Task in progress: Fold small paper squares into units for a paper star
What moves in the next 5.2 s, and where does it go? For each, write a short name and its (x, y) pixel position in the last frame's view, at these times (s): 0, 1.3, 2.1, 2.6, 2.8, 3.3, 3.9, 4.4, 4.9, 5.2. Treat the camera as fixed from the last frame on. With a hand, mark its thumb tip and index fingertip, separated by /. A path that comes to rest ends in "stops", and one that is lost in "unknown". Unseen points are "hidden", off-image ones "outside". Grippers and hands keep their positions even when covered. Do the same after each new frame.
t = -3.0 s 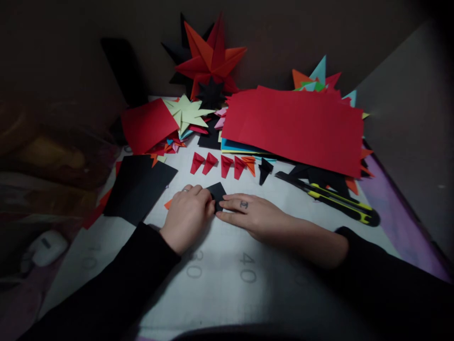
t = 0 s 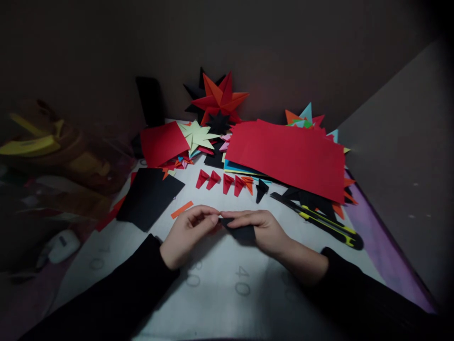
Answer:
small folded black paper piece: (237, 229) (228, 227) (227, 222) (228, 215) (234, 221) (229, 219) (224, 211) (224, 213) stops
left hand: (220, 219)/(219, 218) (218, 217)/(217, 226) (222, 222)/(216, 231) (215, 215)/(218, 208) (215, 221)/(227, 212) (218, 217)/(216, 217) (219, 223)/(215, 218) (217, 223)/(221, 212) (212, 222)/(222, 213) (214, 233)/(226, 227)
right hand: (234, 231)/(229, 227) (231, 221)/(233, 233) (232, 219)/(236, 227) (238, 213)/(233, 211) (242, 211)/(235, 210) (243, 215)/(233, 208) (232, 234)/(226, 228) (233, 229)/(224, 226) (234, 224)/(227, 224) (235, 223)/(226, 223)

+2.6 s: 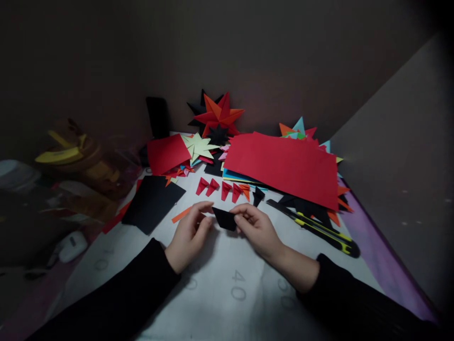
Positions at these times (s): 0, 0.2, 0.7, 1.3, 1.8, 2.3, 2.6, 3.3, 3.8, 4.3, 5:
left hand: (212, 219)/(216, 212) (213, 224)/(223, 216) (216, 221)/(214, 221) (216, 227)/(213, 223) (214, 227)/(218, 217) (210, 226)/(219, 218) (212, 237)/(223, 232) (217, 254)/(224, 247) (217, 250)/(221, 251) (220, 246)/(228, 240) (217, 251)/(225, 247)
right hand: (234, 218)/(230, 215) (238, 215)/(232, 215) (238, 219)/(229, 213) (228, 237)/(222, 232) (229, 233)/(221, 230) (230, 229)/(224, 228) (232, 228)/(223, 228) (229, 223)/(229, 228) (227, 220)/(227, 224) stops

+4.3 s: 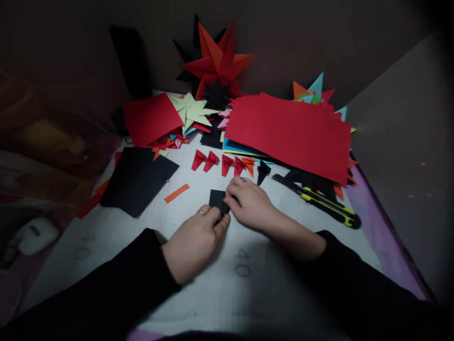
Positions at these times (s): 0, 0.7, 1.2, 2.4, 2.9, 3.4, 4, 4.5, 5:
left hand: (222, 226)/(229, 218) (218, 231)/(226, 225) (219, 230)/(227, 224) (218, 229)/(228, 220) (218, 229)/(223, 224) (221, 229)/(226, 223) (219, 240)/(221, 235) (221, 244)/(223, 239) (208, 225)/(216, 216)
right hand: (227, 197)/(227, 201) (228, 196)/(227, 200) (228, 197)/(227, 199) (228, 196)/(227, 199) (228, 197)/(227, 199) (228, 197)/(227, 199) (245, 186)/(235, 182) (248, 211)/(230, 198) (241, 220)/(222, 213)

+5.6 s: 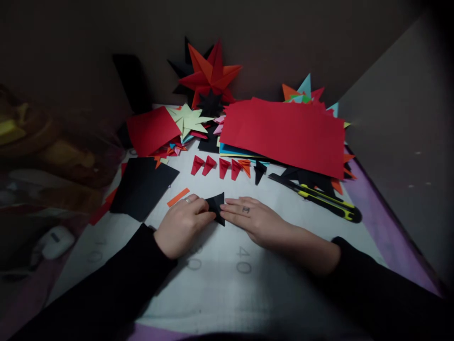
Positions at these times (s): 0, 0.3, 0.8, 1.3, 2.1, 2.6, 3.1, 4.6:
left hand: (211, 215)/(215, 215) (216, 217)/(218, 215) (221, 209)/(216, 211) (220, 207)/(216, 210) (220, 207)/(216, 209) (220, 208)/(216, 209) (220, 206)/(217, 210) (210, 206)/(209, 207)
right hand: (238, 219)/(219, 216) (239, 222)/(219, 221) (238, 228)/(221, 230) (237, 224)/(222, 227) (235, 227)/(221, 231) (242, 223)/(218, 227) (238, 225)/(221, 230) (241, 230)/(219, 232)

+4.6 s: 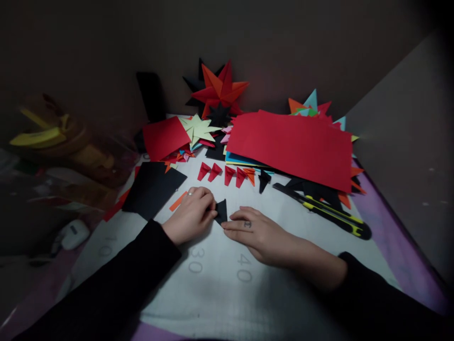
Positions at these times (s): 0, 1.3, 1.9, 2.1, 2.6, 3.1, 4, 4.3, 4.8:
small folded black paper piece: (221, 211) (231, 220) (227, 210) (225, 210) (225, 212) (221, 218) (225, 216) (246, 204) (243, 208)
left hand: (214, 211)/(214, 212) (220, 217)/(220, 216) (230, 218)/(220, 206) (230, 218)/(219, 206) (231, 221)/(222, 215) (237, 221)/(237, 224) (230, 218)/(230, 218) (231, 219)/(224, 197) (230, 218)/(223, 221)
right hand: (243, 236)/(222, 237) (236, 225)/(242, 228) (240, 217)/(238, 214) (238, 218)/(236, 219) (238, 216)/(242, 216) (238, 224)/(242, 217) (236, 222)/(236, 220) (236, 217)/(241, 215) (237, 216)/(243, 216)

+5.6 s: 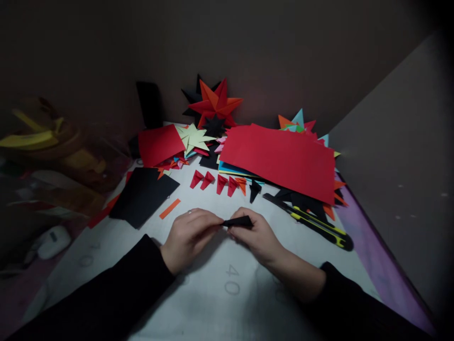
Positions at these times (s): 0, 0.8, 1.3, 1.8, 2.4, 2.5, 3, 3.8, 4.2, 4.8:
small folded black paper piece: (239, 222) (234, 219) (236, 220) (237, 224) (238, 221) (238, 221) (241, 222) (227, 208) (230, 209) (223, 204)
left hand: (218, 227)/(224, 225) (217, 226)/(223, 222) (215, 229)/(227, 226) (220, 226)/(222, 228) (220, 221)/(213, 218) (220, 221)/(215, 219) (223, 227)/(223, 232) (212, 214)/(208, 224) (224, 227)/(217, 235) (221, 225)/(211, 232)
right hand: (228, 229)/(234, 229) (231, 216)/(230, 219) (233, 217)/(229, 221) (226, 228)/(228, 221) (232, 217)/(234, 219) (232, 217)/(235, 217) (229, 222)/(238, 212) (243, 207)/(249, 197) (226, 219)/(232, 226) (239, 206)/(238, 211)

